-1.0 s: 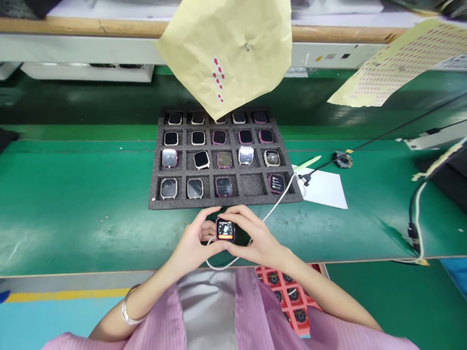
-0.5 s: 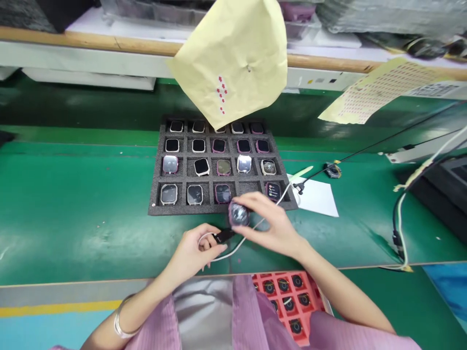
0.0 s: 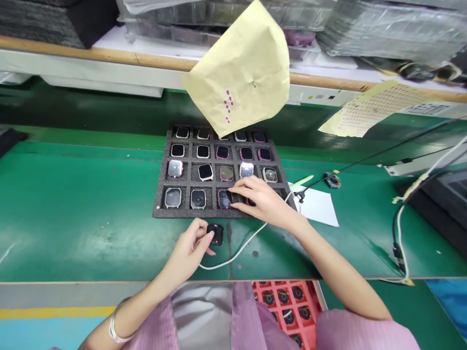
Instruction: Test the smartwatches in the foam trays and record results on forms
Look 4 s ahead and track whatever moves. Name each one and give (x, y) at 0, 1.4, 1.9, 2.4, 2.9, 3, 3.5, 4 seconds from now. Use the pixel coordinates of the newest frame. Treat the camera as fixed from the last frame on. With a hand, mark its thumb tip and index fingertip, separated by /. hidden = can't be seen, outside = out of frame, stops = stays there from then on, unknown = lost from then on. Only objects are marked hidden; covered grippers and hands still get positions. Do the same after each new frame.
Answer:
purple smartwatch: (240, 197) (253, 198) stops
purple smartwatch: (225, 199) (212, 240) (210, 241) (211, 250) (211, 242) stops
black charging dock with white cable: (215, 233) (211, 245) (210, 246) (209, 254) (210, 248) stops
left hand: (213, 231)/(211, 231) (218, 242)/(218, 239) (219, 246)/(219, 240) (216, 255)/(219, 252) (218, 247)/(218, 241) stops
right hand: (235, 204)/(230, 191) (216, 250)/(210, 229) (215, 252)/(208, 228) (214, 272)/(207, 236) (215, 254)/(206, 230) stops

